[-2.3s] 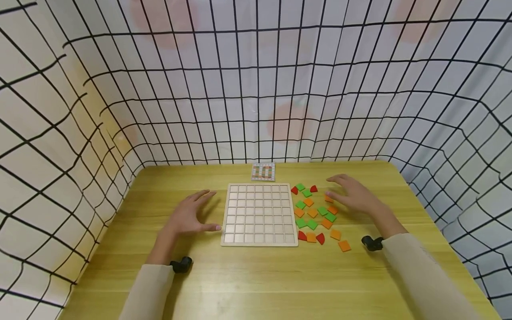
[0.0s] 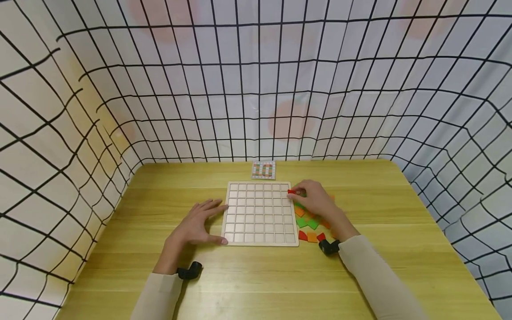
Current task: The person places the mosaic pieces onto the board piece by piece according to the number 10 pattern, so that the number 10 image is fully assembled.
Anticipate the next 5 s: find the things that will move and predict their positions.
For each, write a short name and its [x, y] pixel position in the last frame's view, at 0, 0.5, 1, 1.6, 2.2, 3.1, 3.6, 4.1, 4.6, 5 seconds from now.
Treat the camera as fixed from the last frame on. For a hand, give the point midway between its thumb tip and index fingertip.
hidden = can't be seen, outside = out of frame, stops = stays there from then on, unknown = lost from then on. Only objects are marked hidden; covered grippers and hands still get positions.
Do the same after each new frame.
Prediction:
red quarter-circle tile: [292, 191] [280, 193] [276, 192] stops
orange square tile: [330, 198] [330, 198] [330, 198] [330, 198] [332, 198] [334, 197] [334, 198] [330, 197] [307, 193] [283, 190]
right hand: [292, 195] [280, 194] [277, 194] [279, 193] [311, 191] [340, 197] [341, 199] [336, 198] [312, 195] [288, 193]

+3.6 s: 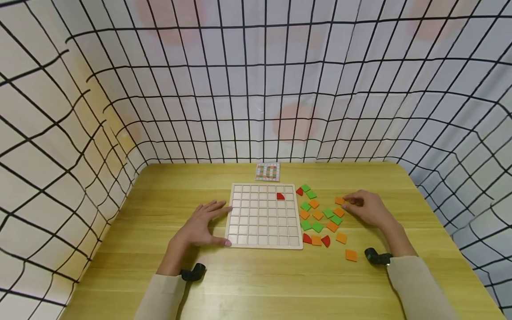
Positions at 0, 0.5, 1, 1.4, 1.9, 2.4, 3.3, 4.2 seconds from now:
orange square tile: [339, 201] [335, 199] [311, 195] [288, 193] [273, 196] stops
right hand: [346, 202] [341, 200] [317, 197] [293, 195] [279, 196] [277, 196] [290, 194] [304, 193]

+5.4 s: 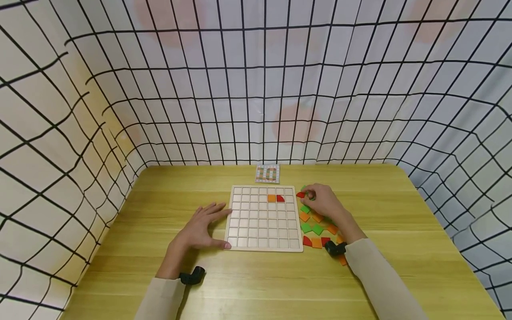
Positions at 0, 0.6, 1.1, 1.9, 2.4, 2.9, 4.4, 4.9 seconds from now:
red quarter-circle tile: [301, 195] [301, 196] [294, 193] [265, 198] stops
right hand: [304, 197] [304, 198] [297, 195] [269, 199] [266, 198] [268, 197] [325, 195] [324, 197]

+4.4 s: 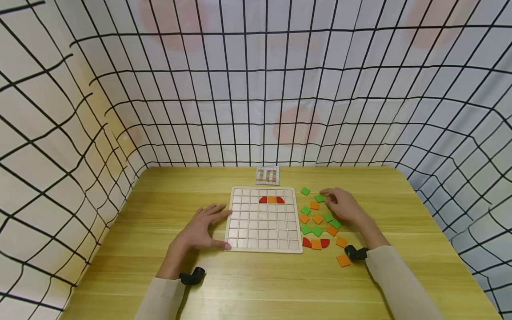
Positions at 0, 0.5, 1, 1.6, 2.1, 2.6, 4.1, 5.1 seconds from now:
green square tile: [319, 198] [320, 199] [320, 198] [297, 199] [283, 206] stops
green square tile: [306, 191] [306, 191] [306, 191] [306, 191] [306, 191] [306, 191] [305, 191] [294, 195]
right hand: [325, 197] [324, 199] [324, 199] [301, 201] [286, 206] [285, 207] [307, 192] [296, 197]

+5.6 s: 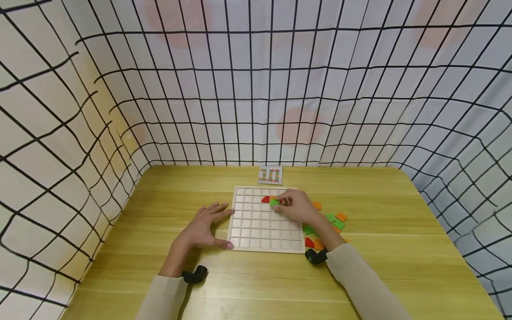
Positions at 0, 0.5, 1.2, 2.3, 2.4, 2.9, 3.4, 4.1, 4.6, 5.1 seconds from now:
orange square tile: [341, 217] [341, 217] [341, 217] hidden hidden [344, 216] [348, 215] [346, 213] [324, 208] [297, 209]
right hand: [277, 204] [270, 206] [274, 205] [331, 211] [335, 212] [346, 214] [349, 215] [350, 214] [328, 211] [301, 212]

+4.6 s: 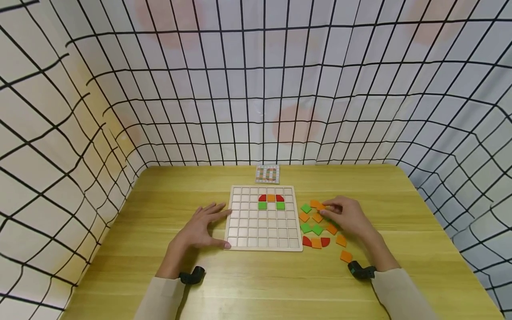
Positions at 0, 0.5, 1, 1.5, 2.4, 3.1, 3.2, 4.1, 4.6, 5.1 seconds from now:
orange square tile: [321, 206] [294, 208] [283, 212] stops
orange square tile: [314, 204] [314, 204] [314, 204] [314, 204] hidden [315, 203] [315, 203] [314, 203] [301, 203] [282, 207]
right hand: [325, 209] [298, 210] [286, 213] [284, 215] [302, 206] [317, 204] [318, 204] [318, 204] [304, 206] [286, 208]

